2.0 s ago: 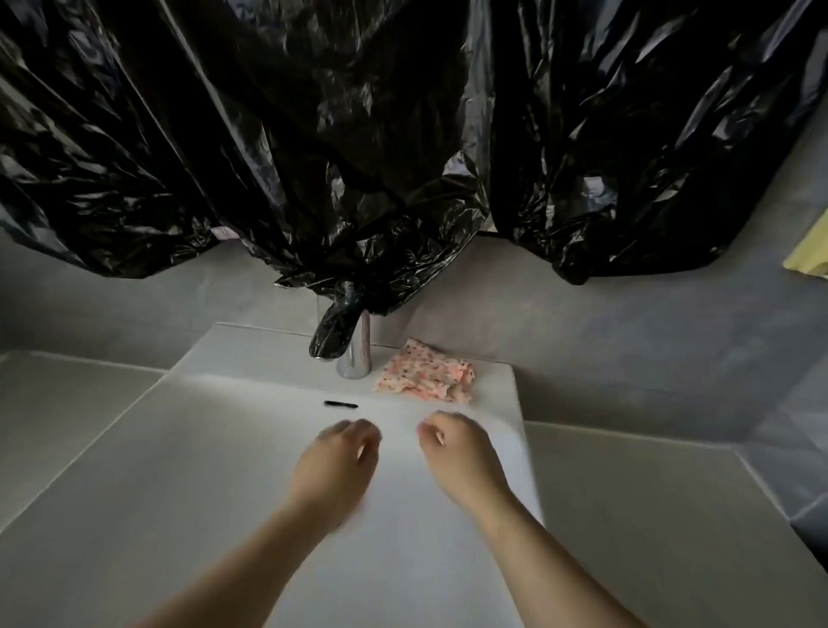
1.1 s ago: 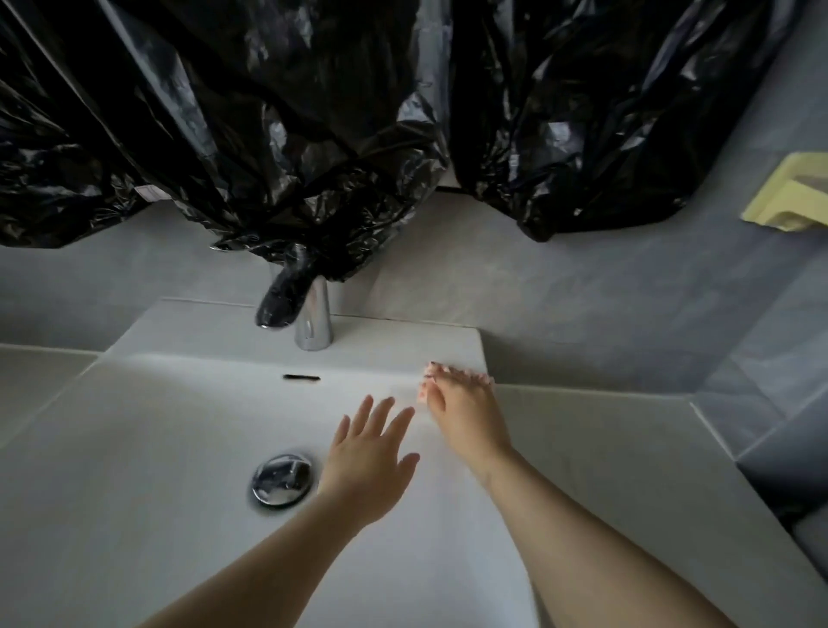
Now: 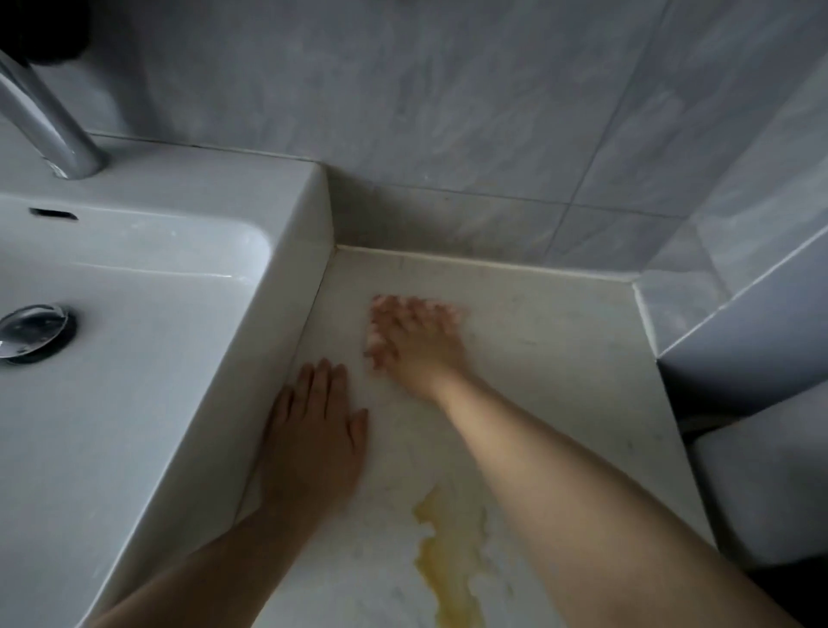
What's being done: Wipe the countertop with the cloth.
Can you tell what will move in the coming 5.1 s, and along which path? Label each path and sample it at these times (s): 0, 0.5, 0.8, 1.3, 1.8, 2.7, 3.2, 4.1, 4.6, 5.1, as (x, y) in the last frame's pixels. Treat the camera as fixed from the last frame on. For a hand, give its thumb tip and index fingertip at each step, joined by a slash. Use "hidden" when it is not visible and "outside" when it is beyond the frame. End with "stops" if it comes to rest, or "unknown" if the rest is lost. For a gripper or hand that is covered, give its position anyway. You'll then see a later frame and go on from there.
pink floral cloth: (411, 326) (378, 304) (423, 282) (467, 341) (602, 331) (623, 378) (568, 396) (522, 427) (346, 412) (473, 441)
left hand: (355, 413)/(333, 387) (354, 414)/(331, 385) (355, 413)/(332, 384) (357, 411)/(330, 385) (355, 409)/(331, 382) (346, 408)/(328, 387) (342, 492)/(311, 460) (314, 540)/(285, 499) (301, 552)/(287, 504) (301, 549)/(287, 504)
right hand: (383, 340)/(383, 300) (346, 292)/(352, 267) (392, 278)/(392, 252) (437, 348)/(443, 335) (568, 324)/(566, 295) (573, 364)/(582, 331) (523, 379)/(534, 343) (465, 425)/(465, 379) (298, 423)/(298, 371) (430, 456)/(420, 401)

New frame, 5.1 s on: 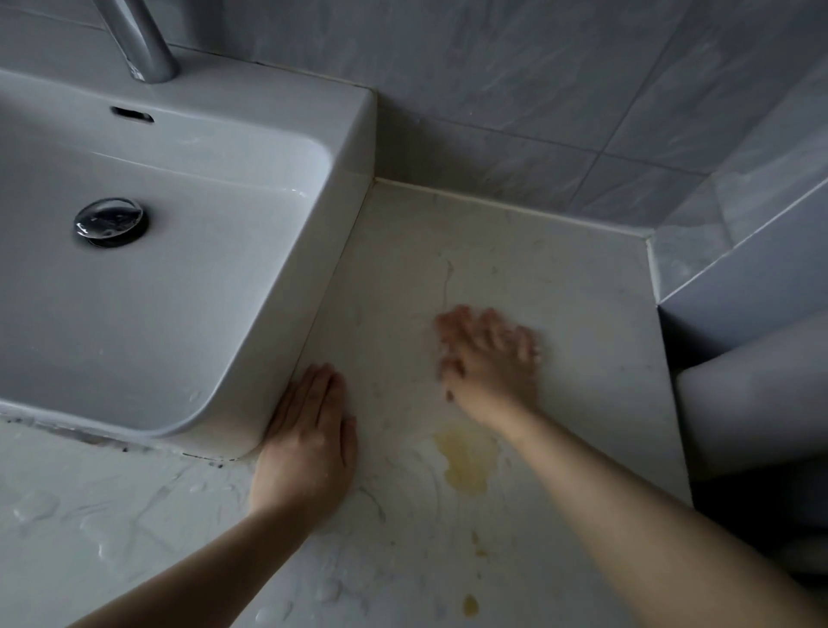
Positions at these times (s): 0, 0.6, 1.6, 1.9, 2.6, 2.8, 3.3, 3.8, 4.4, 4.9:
pink floral cloth: (489, 350) (492, 418) (523, 431) (609, 404) (557, 409) (553, 375) (487, 422) (431, 438) (323, 497) (345, 425)
left hand: (341, 416)/(326, 387) (342, 418)/(325, 387) (368, 445)/(342, 384) (375, 446)/(343, 381) (373, 444)/(344, 380) (370, 442)/(342, 382) (330, 511)/(329, 446) (209, 530)/(225, 477) (195, 520)/(198, 467) (197, 520)/(198, 470)
right hand: (450, 361)/(443, 318) (472, 415)/(465, 378) (491, 430)/(485, 385) (567, 394)/(564, 356) (526, 397)/(516, 354) (493, 385)/(491, 346) (435, 424)/(446, 382) (359, 446)/(381, 402) (274, 504)/(292, 448) (295, 437)/(313, 393)

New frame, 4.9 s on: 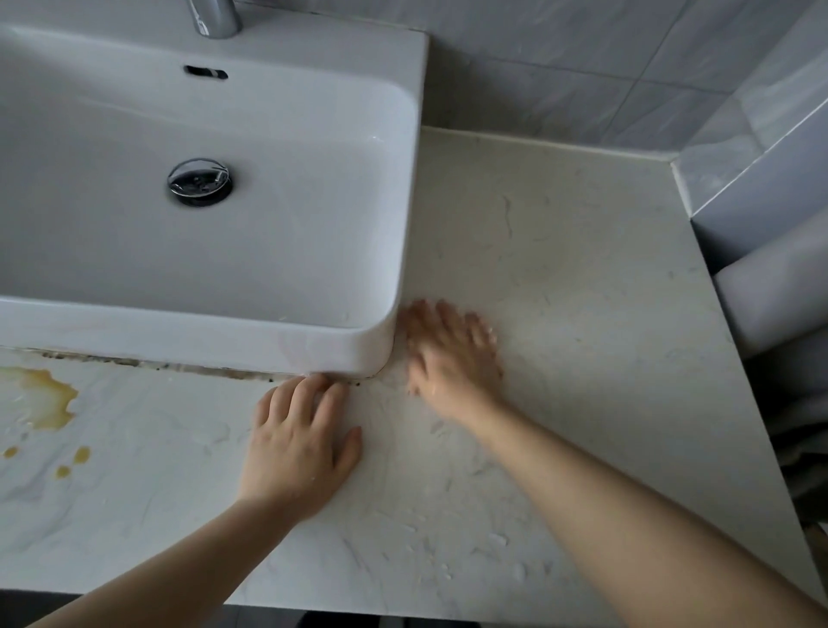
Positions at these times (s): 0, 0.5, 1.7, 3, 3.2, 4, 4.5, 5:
pink floral cloth: (450, 343) (426, 386) (558, 438) (637, 460) (707, 484) (476, 512) (482, 447) (435, 469)
left hand: (351, 428)/(333, 394) (350, 428)/(333, 395) (445, 469)/(408, 396) (445, 465)/(406, 396) (444, 465)/(407, 397) (289, 530)/(277, 419) (206, 505)/(209, 406) (181, 500)/(183, 401)
right hand: (413, 355)/(410, 323) (383, 398)/(394, 365) (556, 454)/(532, 390) (604, 470)/(592, 404) (670, 493)/(652, 426) (417, 528)/(444, 460) (422, 424)/(461, 384) (390, 448)/(431, 404)

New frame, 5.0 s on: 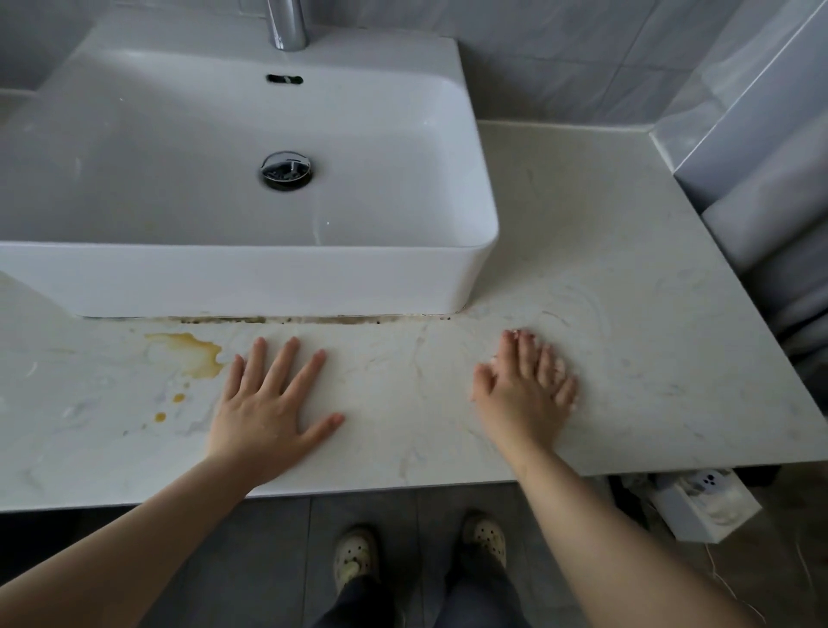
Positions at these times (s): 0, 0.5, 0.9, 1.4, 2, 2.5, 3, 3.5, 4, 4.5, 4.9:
pink floral cloth: (527, 373) (497, 361) (453, 369) (480, 385) (326, 377) (344, 387) (308, 376) (271, 363) (259, 189) (243, 209) (188, 229)
left hand: (342, 410)/(315, 343) (316, 425)/(301, 364) (315, 423)/(279, 360) (301, 403)/(281, 364) (204, 415)/(198, 340) (185, 414)/(174, 332) (183, 409)/(177, 337) stops
right hand: (488, 361)/(511, 327) (447, 355)/(468, 318) (432, 378)/(435, 335) (442, 391)/(456, 344) (284, 385)/(300, 338) (316, 381)/(348, 341) (259, 389)/(303, 335) (249, 345)/(261, 338) (250, 186)/(236, 145) (246, 163)/(222, 182) (164, 188)/(180, 231)

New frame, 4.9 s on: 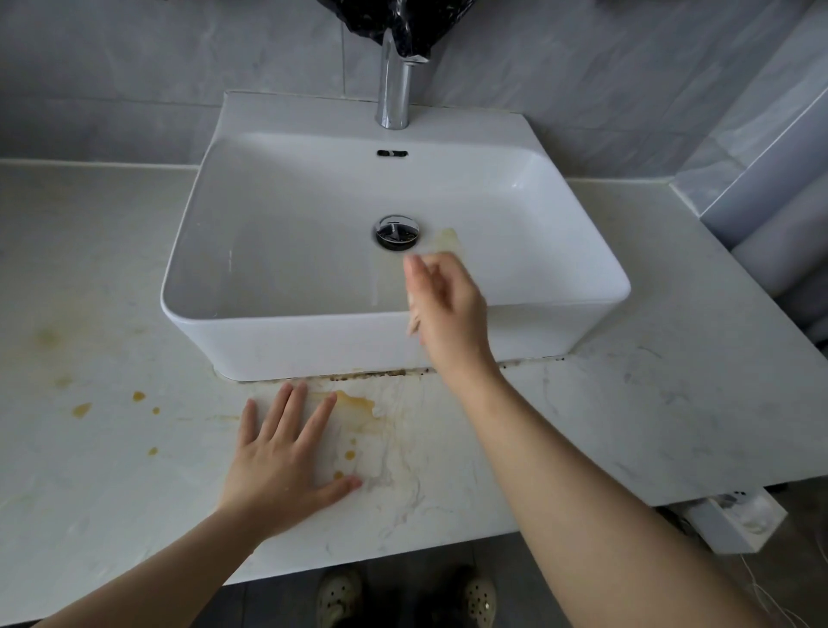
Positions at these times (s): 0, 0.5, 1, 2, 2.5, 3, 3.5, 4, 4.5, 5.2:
pink floral cloth: (422, 302) (425, 424) (431, 422) (573, 380) (611, 403) (533, 443) (433, 414) (468, 391) (419, 394) (236, 430)
left hand: (358, 467)/(325, 398) (360, 466)/(326, 394) (359, 467)/(327, 397) (360, 466)/(326, 397) (359, 466)/(325, 396) (359, 468)/(324, 396) (328, 467)/(266, 407) (329, 464)/(264, 403) (223, 471)/(191, 421) (190, 472)/(181, 407)
right hand: (404, 268)/(412, 303) (432, 415)/(434, 401) (440, 436)/(433, 424) (523, 387)/(537, 366) (582, 396)/(613, 387) (469, 462)/(489, 424) (397, 423)/(419, 390) (419, 400)/(447, 377) (397, 380)/(443, 363) (229, 451)/(258, 390)

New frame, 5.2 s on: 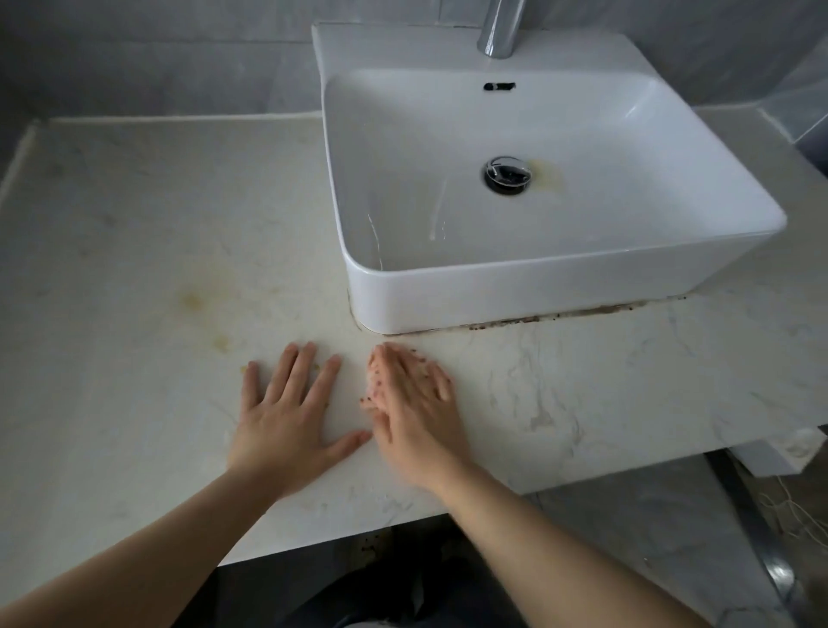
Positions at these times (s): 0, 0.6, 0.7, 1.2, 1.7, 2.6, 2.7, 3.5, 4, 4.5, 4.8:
pink floral cloth: (395, 381) (520, 367) (570, 359) (573, 357) (592, 360) (409, 396) (374, 383) (333, 415) (315, 410) (140, 431) (44, 444)
left hand: (366, 421)/(328, 362) (337, 405)/(326, 360) (337, 407)/(325, 362) (347, 407)/(328, 349) (353, 406)/(329, 351) (147, 472)/(115, 398) (131, 476)/(103, 399) (78, 486)/(76, 409) (76, 488)/(96, 424) outside outside
right hand: (395, 400)/(406, 342) (509, 369)/(513, 337) (549, 356)/(560, 328) (540, 362)/(549, 348) (571, 361)/(588, 330) (370, 402)/(403, 361) (330, 383)/(373, 343) (297, 428)/(325, 373) (272, 434)/(307, 386) (94, 470)/(130, 406) (7, 472)/(23, 407)

